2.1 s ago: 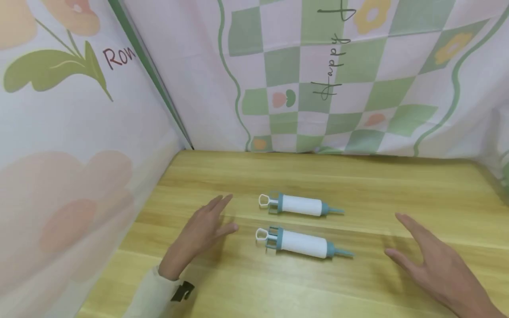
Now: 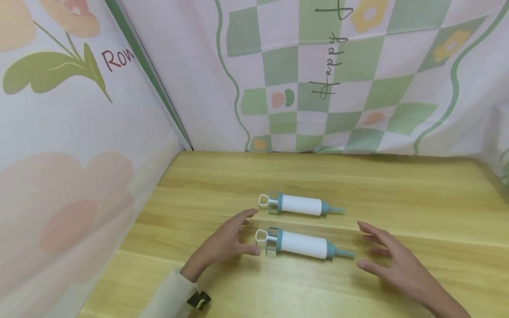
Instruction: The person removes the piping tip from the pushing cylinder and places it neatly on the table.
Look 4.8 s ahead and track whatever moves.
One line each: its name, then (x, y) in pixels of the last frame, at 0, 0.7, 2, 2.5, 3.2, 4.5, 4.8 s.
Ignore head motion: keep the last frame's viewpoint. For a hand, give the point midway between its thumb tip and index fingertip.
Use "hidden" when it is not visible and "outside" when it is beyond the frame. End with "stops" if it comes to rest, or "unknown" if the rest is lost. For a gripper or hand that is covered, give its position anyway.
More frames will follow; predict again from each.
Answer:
left hand: (269, 229) (275, 230) (286, 239) (288, 239) (289, 241) (290, 242) (289, 237)
right hand: (369, 241) (362, 243) (347, 247) (342, 247) (338, 249) stops

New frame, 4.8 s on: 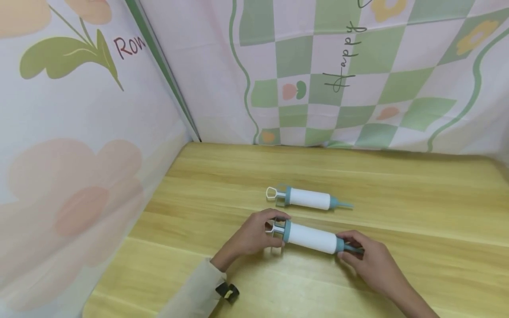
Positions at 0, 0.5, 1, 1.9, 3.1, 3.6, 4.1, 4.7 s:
teal piping tip with screw collar: (344, 246) (347, 242) (346, 238) (345, 236) stops
left hand: (298, 231) (300, 229) (298, 225) stops
right hand: (347, 247) (350, 241) (349, 239) (349, 236) (348, 233) (346, 234) (352, 227) (353, 232)

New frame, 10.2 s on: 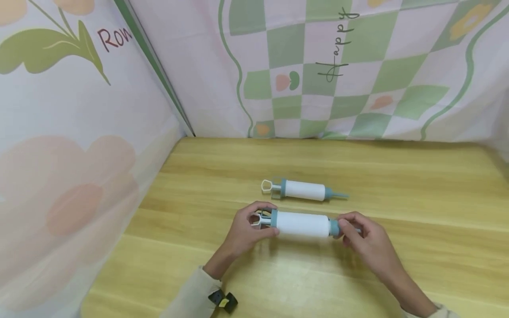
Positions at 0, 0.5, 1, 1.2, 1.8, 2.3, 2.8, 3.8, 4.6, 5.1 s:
teal piping tip with screw collar: (336, 228) (337, 229) (338, 228) (340, 228) (339, 228) (338, 227) (339, 228) (337, 227) (345, 224) (348, 224)
right hand: (348, 222) (348, 224) (351, 223) (353, 219) (351, 223) (349, 224) (352, 220) (347, 223) (357, 223) (362, 224)

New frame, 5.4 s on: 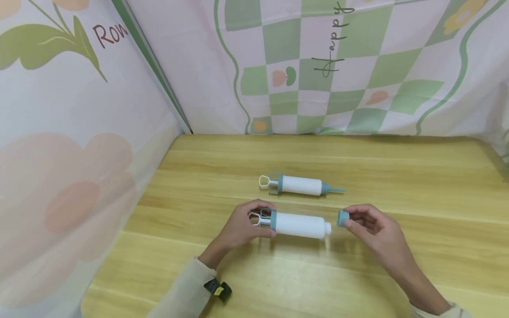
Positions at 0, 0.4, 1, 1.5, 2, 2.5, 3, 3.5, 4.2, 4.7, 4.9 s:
teal piping tip with screw collar: (344, 218) (343, 220) (340, 221) (338, 222) (335, 223) (331, 222) (328, 221) (322, 222) (315, 225) stops
left hand: (286, 221) (289, 222) (290, 223) (289, 224) (289, 222) (282, 210) (289, 209) (300, 218) (316, 225) (320, 226) (320, 226)
right hand: (357, 218) (355, 218) (352, 219) (349, 220) (347, 222) (343, 220) (341, 219) (334, 221) (328, 223) stops

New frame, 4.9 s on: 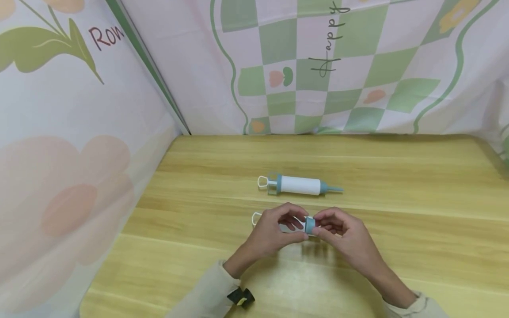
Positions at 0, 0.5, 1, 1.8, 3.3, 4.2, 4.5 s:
right hand: (323, 224) (326, 225) (335, 228) (334, 229) (326, 230) stops

